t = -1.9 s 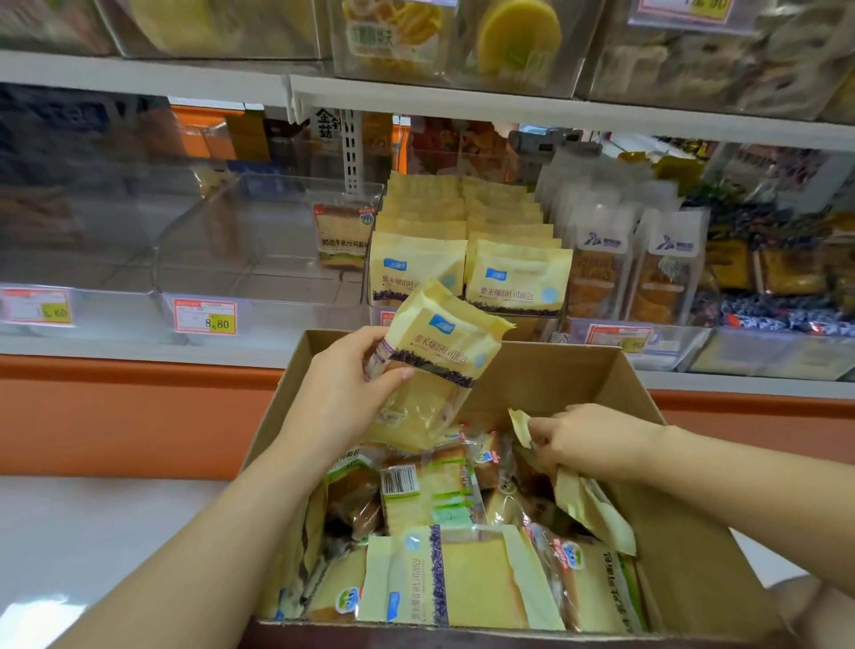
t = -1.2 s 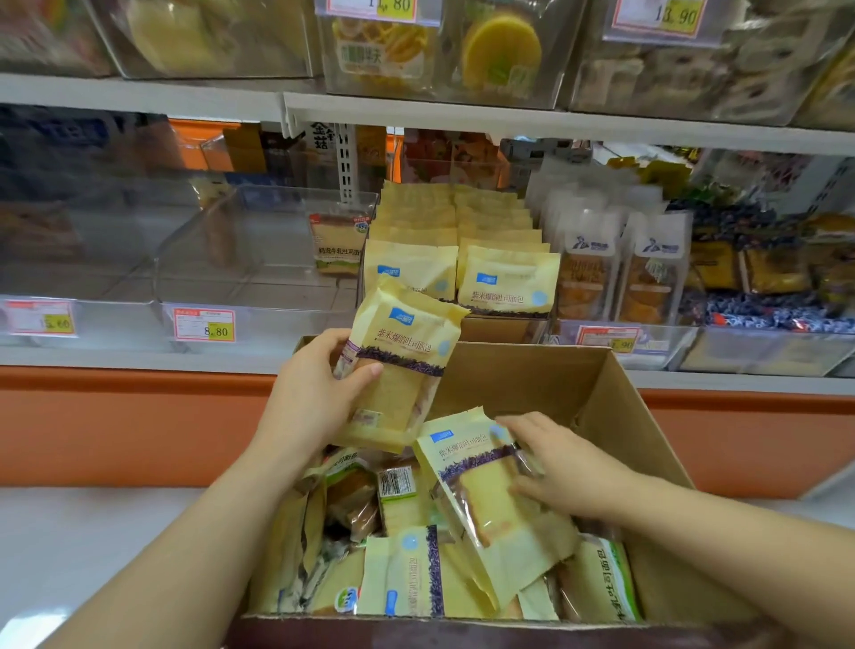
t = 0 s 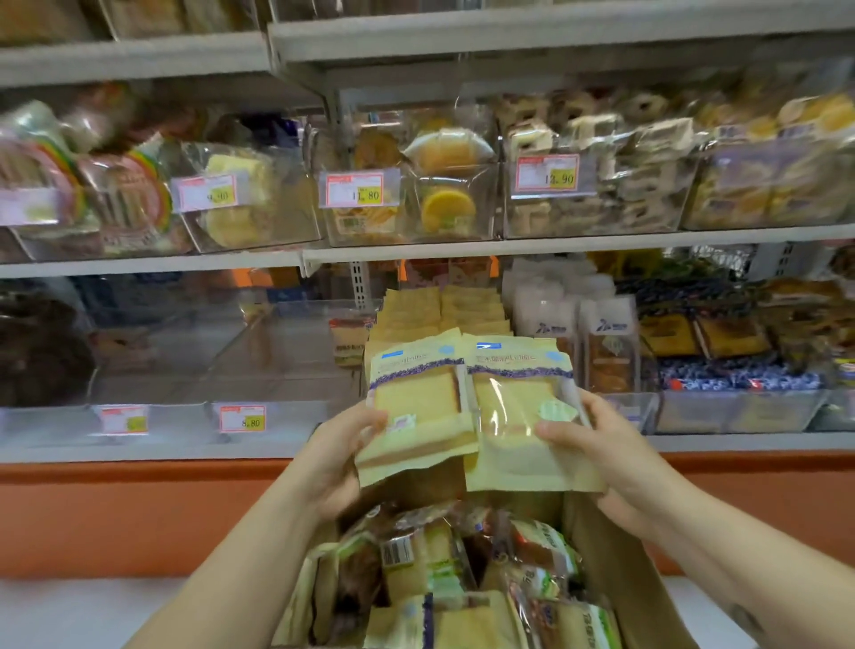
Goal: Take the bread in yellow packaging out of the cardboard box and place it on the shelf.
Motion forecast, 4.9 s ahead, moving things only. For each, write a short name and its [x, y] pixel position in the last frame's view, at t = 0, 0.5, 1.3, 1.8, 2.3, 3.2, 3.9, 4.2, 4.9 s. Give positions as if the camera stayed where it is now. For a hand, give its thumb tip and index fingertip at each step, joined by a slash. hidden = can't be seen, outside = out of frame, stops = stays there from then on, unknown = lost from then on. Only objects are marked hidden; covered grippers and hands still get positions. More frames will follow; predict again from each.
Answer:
yellow bread packet: [415, 405] [415, 329] [413, 300] stops
yellow bread packet: [525, 412] [497, 336] [470, 301] [470, 294] [472, 305] stops
yellow bread packet: [448, 625] hidden hidden hidden hidden [445, 646] [428, 513] [422, 582] [439, 462]
left hand: [399, 417]/[409, 404] [386, 354]/[380, 322] [403, 303]/[392, 283] [401, 314]/[414, 296] [405, 325]/[413, 315] [360, 506]/[375, 479] [378, 532]/[389, 504] [391, 558]/[398, 532] [391, 442]/[389, 412]
right hand: [536, 428]/[543, 386] [515, 351]/[517, 312] [466, 311]/[479, 288] [471, 314]/[451, 298] [467, 322]/[454, 304] [470, 616]/[472, 595] [461, 492]/[467, 497] [453, 525]/[465, 528] [473, 446]/[479, 442]

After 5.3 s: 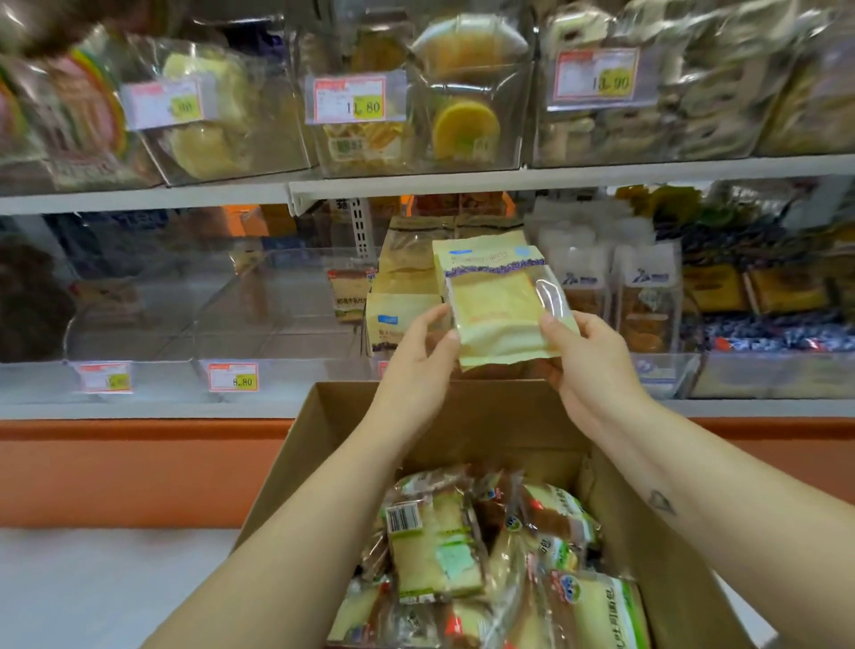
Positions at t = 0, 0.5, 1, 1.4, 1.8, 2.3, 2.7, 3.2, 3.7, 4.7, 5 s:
yellow bread packet: [502, 300] [500, 234] [490, 229] stops
yellow bread packet: [295, 598] [295, 598] [295, 598] [295, 598] [295, 598] [295, 598] [310, 565] [433, 502] [447, 519] [405, 299] [409, 256]
left hand: [459, 325]/[451, 298] [473, 255]/[456, 228] [469, 257]/[474, 234] [446, 265]/[449, 249] [322, 411]/[334, 389] [289, 438]/[313, 418] [298, 435]/[318, 414] [386, 483]/[394, 457] [416, 531]/[418, 514] [373, 330]/[373, 286] [388, 284]/[384, 250]
right hand: [546, 312]/[541, 308] [525, 236]/[532, 226] [507, 246]/[508, 231] [498, 256]/[494, 244] [396, 406]/[389, 394] [314, 563]/[288, 525] [348, 511]/[329, 511] [474, 499]/[462, 493] [456, 527]/[451, 461] [453, 316]/[444, 267] [442, 295]/[446, 228]

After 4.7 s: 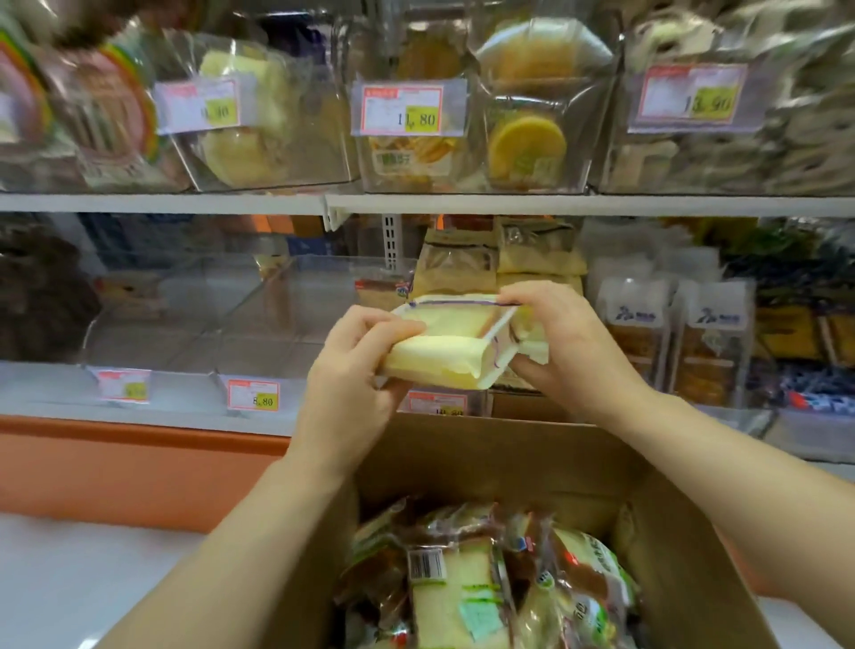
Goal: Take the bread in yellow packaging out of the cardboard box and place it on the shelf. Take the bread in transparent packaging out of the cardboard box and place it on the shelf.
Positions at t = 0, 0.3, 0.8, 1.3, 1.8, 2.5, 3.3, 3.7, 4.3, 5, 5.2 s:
yellow bread packet: [452, 340] [454, 285] [449, 246] [454, 254] [460, 250] [450, 259] stops
open cardboard box: [494, 535] [494, 535] [494, 535] [494, 535] [494, 535] [494, 535] [494, 535] [494, 535] [487, 546] [371, 611] [208, 612]
left hand: [411, 369]/[416, 323] [427, 313]/[426, 276] [437, 285]/[435, 249] [455, 271]/[449, 246] [455, 268]/[455, 242] [459, 281]/[473, 253] [422, 440]/[433, 417] [414, 446]/[423, 433] [309, 508]/[323, 507] [120, 574]/[141, 561] outside
right hand: [501, 357]/[495, 302] [490, 334]/[500, 258] [464, 254]/[463, 235] [519, 285]/[517, 242] [542, 273]/[518, 245] [513, 277]/[506, 248] [521, 455]/[511, 440] [530, 447]/[528, 444] [695, 622]/[685, 629] outside/[592, 638] outside/[423, 615]

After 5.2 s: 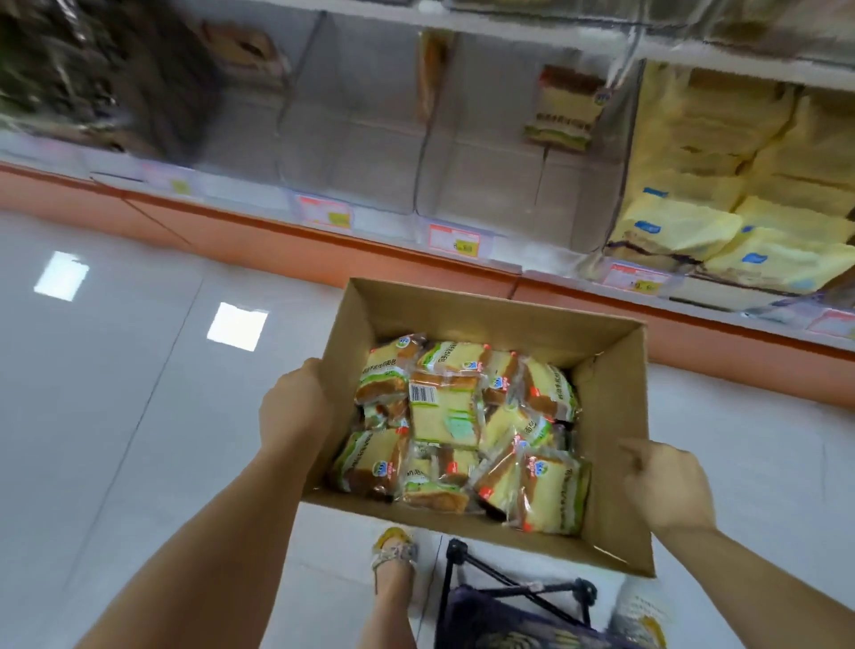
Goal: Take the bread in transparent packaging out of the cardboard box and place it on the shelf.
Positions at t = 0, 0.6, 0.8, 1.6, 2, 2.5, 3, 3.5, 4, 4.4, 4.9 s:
open cardboard box: [481, 422] [317, 350] [310, 348] [299, 340] stops
clear-wrapped bread with green stripe: [454, 357] [454, 357] [454, 357] [454, 357] [454, 357] [338, 299] [336, 298] [301, 267] [423, 199] [508, 145] [564, 138]
left hand: [314, 380]/[317, 372] [148, 322]/[162, 307] [151, 322]/[168, 296] [36, 341]/[70, 318] [122, 291]/[149, 279] [169, 277]/[194, 271] [176, 281]/[198, 277] [231, 250]/[244, 195] [364, 201]/[362, 154] [459, 143]/[462, 109] [455, 144]/[471, 99]
right hand: [639, 470]/[613, 440] [447, 391]/[438, 378] [436, 379]/[428, 381] [256, 327]/[254, 328] [292, 305]/[296, 306] [301, 298]/[336, 288] [313, 293]/[319, 302] [301, 268]/[283, 227] [433, 204]/[439, 178] [503, 137]/[537, 124] [566, 131]/[587, 116]

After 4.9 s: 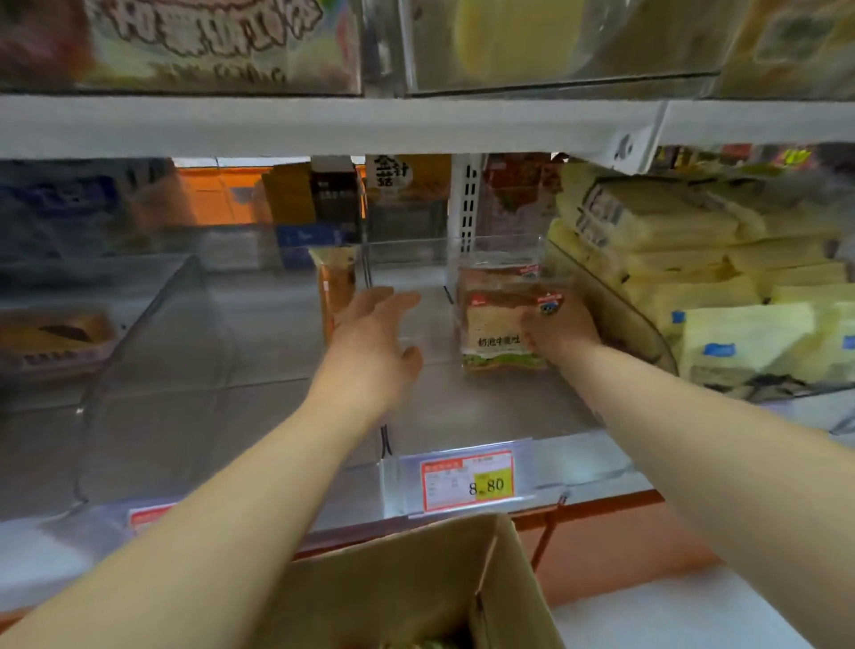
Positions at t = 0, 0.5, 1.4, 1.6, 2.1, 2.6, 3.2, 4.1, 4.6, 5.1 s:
clear-wrapped bread with green stripe: [510, 322] [503, 315] [504, 298] stops
clear-wrapped bread with green stripe: outside outside outside outside outside outside [369, 625] [540, 346] [519, 339] [514, 336]
left hand: [411, 342]/[413, 288] [411, 338]/[422, 302] [320, 550]/[359, 524] outside outside outside [285, 602]/[225, 379] [515, 332]/[492, 296] [502, 330]/[491, 333] [501, 350]/[492, 320]
right hand: [518, 307]/[528, 292] [489, 382]/[474, 319] [475, 577]/[453, 546] [473, 621]/[447, 595] [462, 637]/[434, 609] [362, 567]/[378, 559] [429, 579]/[380, 467] [663, 421]/[637, 417] [662, 413]/[631, 414] [658, 412]/[631, 415]

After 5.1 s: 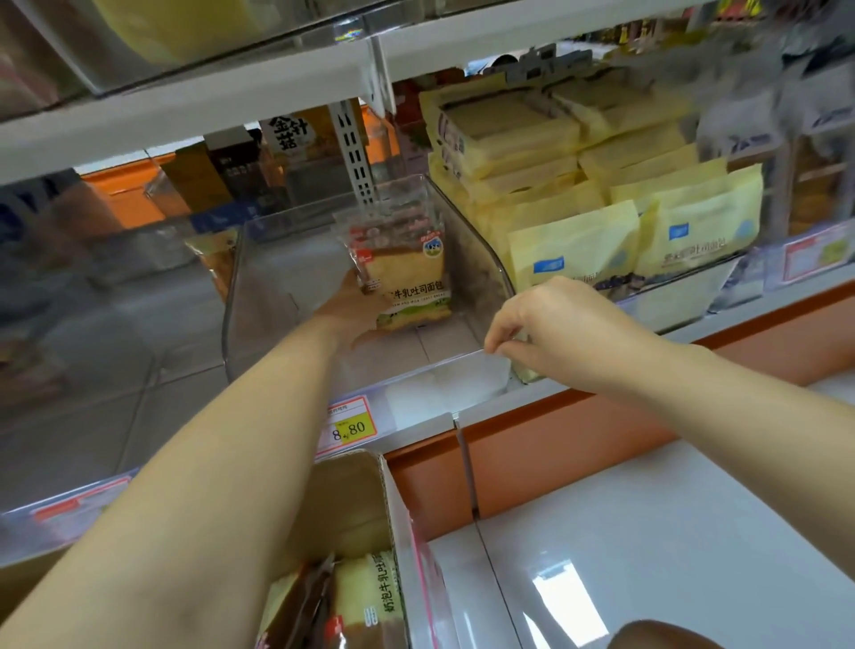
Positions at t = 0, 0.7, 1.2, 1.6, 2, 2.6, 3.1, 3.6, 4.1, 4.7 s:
clear-wrapped bread with green stripe: [405, 282] [387, 286] [387, 286] [387, 286] [387, 286] [387, 286] [387, 286] [387, 286] [387, 286] hidden
clear-wrapped bread with green stripe: [297, 605] [297, 605] [307, 594] [271, 597] [290, 580] [335, 355] [408, 305] stops
left hand: [393, 299]/[384, 271] [232, 477]/[258, 448] outside/[286, 611] [211, 608]/[206, 618] [176, 527]/[145, 558] [216, 368]/[204, 331] [364, 295]/[356, 285] [365, 303]/[312, 243] [208, 504]/[237, 476] outside
right hand: [495, 335]/[477, 342] [348, 442]/[345, 436] [321, 508]/[312, 493] [287, 516]/[286, 491] outside/[178, 509] [350, 350]/[313, 295] [515, 359]/[503, 360] [509, 356]/[500, 356] [314, 448]/[305, 448] [271, 515]/[257, 506]

